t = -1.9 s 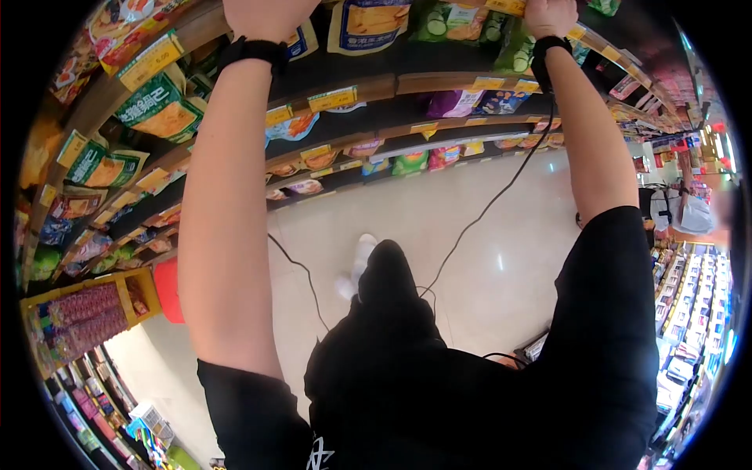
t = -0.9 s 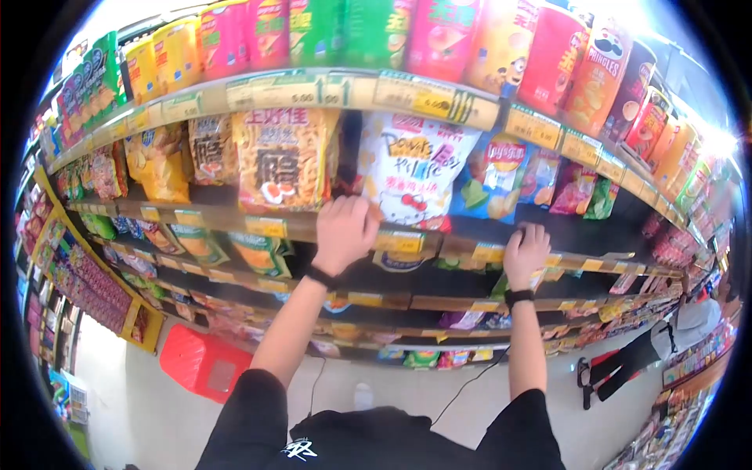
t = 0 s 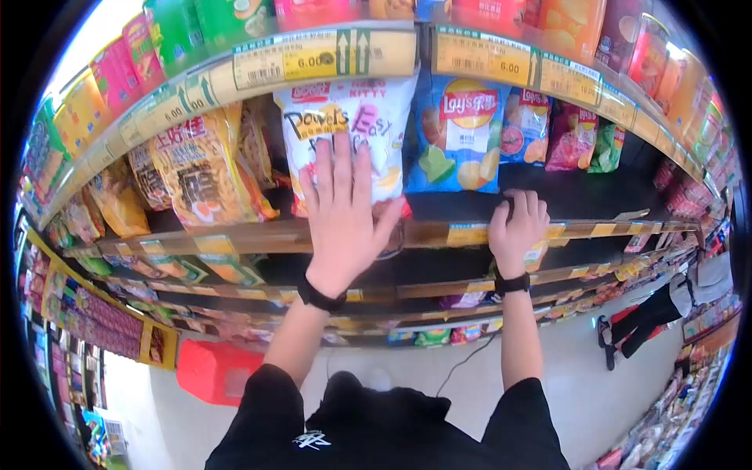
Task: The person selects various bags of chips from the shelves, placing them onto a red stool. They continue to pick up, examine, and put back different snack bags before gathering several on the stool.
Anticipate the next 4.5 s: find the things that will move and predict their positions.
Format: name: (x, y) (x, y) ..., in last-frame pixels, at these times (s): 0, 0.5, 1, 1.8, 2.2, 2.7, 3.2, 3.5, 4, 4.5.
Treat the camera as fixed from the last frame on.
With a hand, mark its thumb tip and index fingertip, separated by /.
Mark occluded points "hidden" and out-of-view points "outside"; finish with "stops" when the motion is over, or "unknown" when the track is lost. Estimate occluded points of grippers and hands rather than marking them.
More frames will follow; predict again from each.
yellow potato chip bag with blue logo: (119, 200) (119, 200) (119, 200) (119, 200) (119, 200) (119, 200) (105, 212) (113, 271) (142, 367) (169, 378)
left hand: (396, 197)/(360, 142) (390, 209)/(350, 159) (340, 339)/(337, 306) (179, 419)/(176, 411) (119, 353)/(116, 342) (116, 236)/(106, 221) (95, 223)/(104, 213) (112, 309)/(115, 287) (147, 379)/(152, 375) (171, 390)/(178, 392)
right hand: (506, 201)/(508, 192) (510, 201)/(513, 195) (509, 200)/(511, 191) (175, 323)/(171, 311) (148, 293)/(145, 278) (141, 244)/(136, 231) (112, 239)/(122, 217) (122, 302)/(131, 281) (151, 364)/(152, 356) (177, 374)/(180, 371)

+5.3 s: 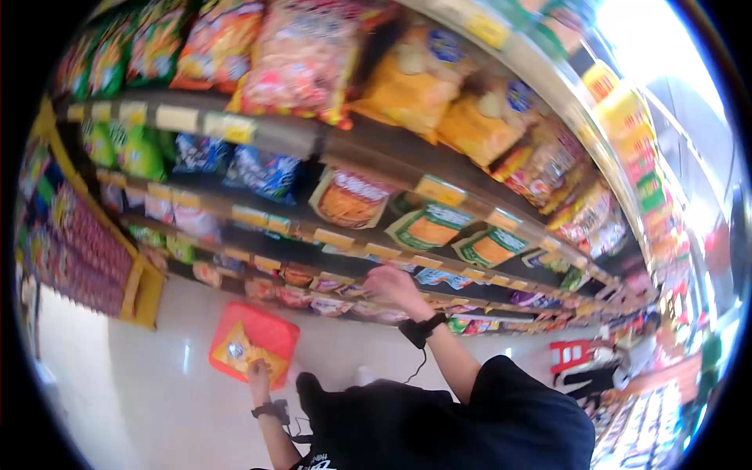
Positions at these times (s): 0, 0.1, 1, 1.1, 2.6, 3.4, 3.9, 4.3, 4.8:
yellow potato chip bag with blue logo: (247, 356) (246, 354) hidden hidden (234, 371) (243, 352) (205, 387) (262, 316) (491, 214)
tan and yellow Oishi snack bag: (583, 214) (583, 214) (583, 214) (583, 215) (289, 333) (276, 347) (246, 352) stops
left hand: (261, 360)/(261, 357) (266, 346)/(266, 341) (573, 281)/(575, 257) (582, 269)/(586, 243) (269, 362)/(270, 357) (267, 373)/(266, 380) (222, 412)/(215, 413) (253, 376)/(246, 364) (422, 247)/(416, 232)
right hand: (374, 280)/(368, 276) (406, 266)/(400, 259) (581, 246)/(596, 236) (581, 245)/(595, 236) (318, 346)/(312, 333) (286, 349)/(281, 341) (262, 356)/(258, 345) (306, 314)/(287, 296) (502, 240)/(495, 210)

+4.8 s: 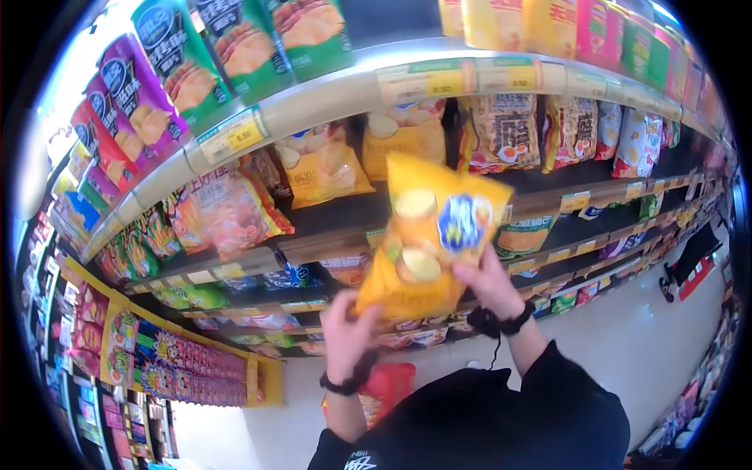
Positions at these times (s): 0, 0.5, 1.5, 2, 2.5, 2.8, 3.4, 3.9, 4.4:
yellow potato chip bag with blue logo: (430, 241) (395, 151) (389, 166) stops
tan and yellow Oishi snack bag: (358, 409) (358, 409) (358, 409) (356, 405) (369, 389) (467, 354) (592, 248) (592, 156) (595, 139)
left hand: (375, 304)/(366, 294) (353, 199)/(347, 196) (340, 442)/(340, 439) (344, 411)/(349, 409) (377, 406)/(366, 396) (452, 381)/(444, 350) (598, 255)/(578, 218) (592, 155)/(578, 131) (578, 152)/(559, 138)
right hand: (450, 263)/(453, 222) (407, 133)/(411, 95) (362, 389)/(360, 386) (343, 395)/(346, 394) (386, 391)/(380, 365) (493, 374)/(492, 332) (624, 250)/(618, 228) (618, 144)/(613, 125) (619, 139)/(615, 124)

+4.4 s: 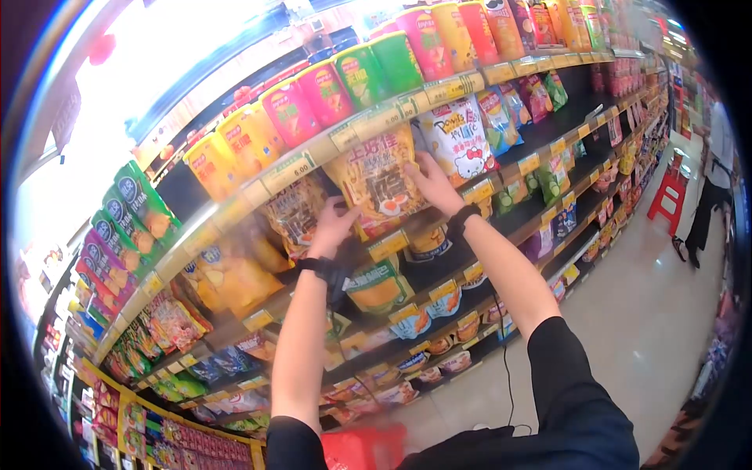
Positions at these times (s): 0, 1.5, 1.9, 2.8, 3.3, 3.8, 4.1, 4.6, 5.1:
left hand: (360, 204)/(349, 199) (366, 211)/(356, 230) (364, 215)/(357, 233) (373, 218)/(364, 222) (371, 221)/(361, 226) (368, 224)/(362, 225) (356, 226)/(354, 235) (368, 219)/(349, 221) (551, 136)/(548, 131)
right hand: (405, 163)/(408, 148) (403, 170)/(411, 155) (402, 177)/(411, 167) (406, 179)/(417, 167) (407, 181)/(417, 170) (407, 182)/(427, 156) (415, 186)/(425, 155) (521, 209)/(514, 193) (578, 102)/(577, 97)

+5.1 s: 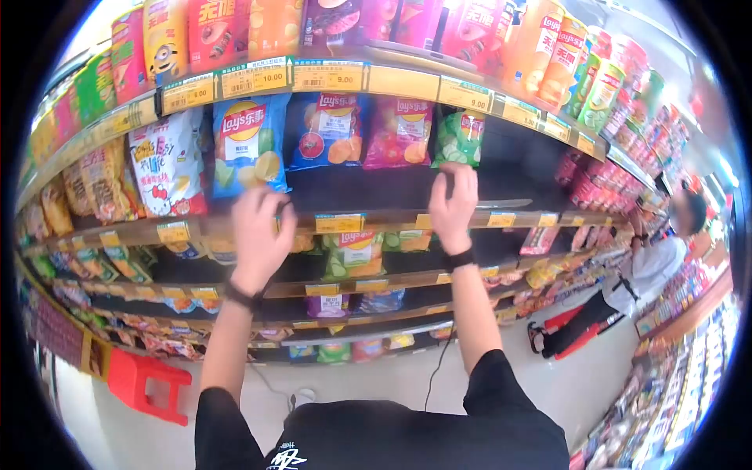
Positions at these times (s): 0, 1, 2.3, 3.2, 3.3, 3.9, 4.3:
left hand: (283, 212)/(280, 203) (314, 180)/(304, 182) (371, 466)/(372, 463) (347, 460)/(339, 452) (339, 460)/(335, 455) (317, 460)/(314, 455) (279, 458)/(288, 450)
right hand: (439, 175)/(442, 166) (441, 186)/(446, 196) (478, 442)/(469, 432) (449, 438)/(447, 437) (442, 436)/(442, 436) (412, 436)/(406, 433) (366, 420)/(358, 417)

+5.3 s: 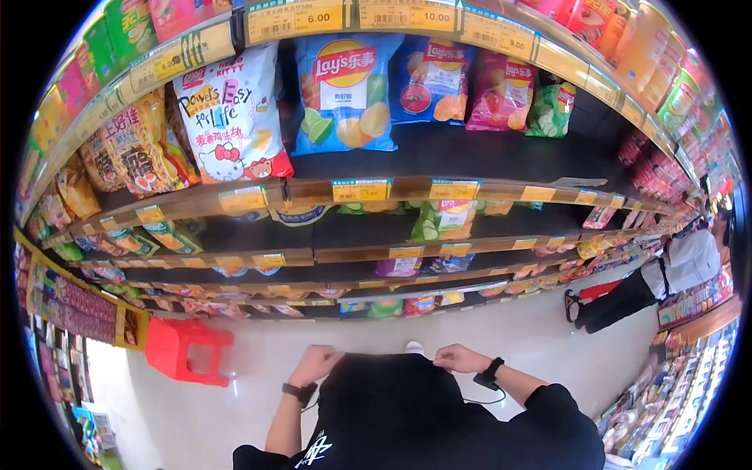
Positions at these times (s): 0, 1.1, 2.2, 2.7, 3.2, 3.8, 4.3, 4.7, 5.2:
green Lay's cucumber chip bag: (445, 220) (452, 217) (282, 417) (246, 448) (177, 424) (152, 366) (158, 352) stops
left hand: (344, 349)/(336, 355) (456, 227)/(425, 200) (284, 434)/(272, 422) (246, 459)/(242, 453) (180, 436)/(179, 435) (151, 388)/(152, 380) (159, 369)/(157, 366) (175, 380)/(176, 383) (188, 340)/(193, 338)
right hand: (434, 360)/(438, 363) (469, 225)/(470, 205) (293, 432)/(274, 401) (244, 462)/(234, 436) (168, 425)/(158, 410) (140, 364)/(143, 351) (147, 349)/(152, 344) (162, 347)/(168, 341) (226, 346)/(231, 339)

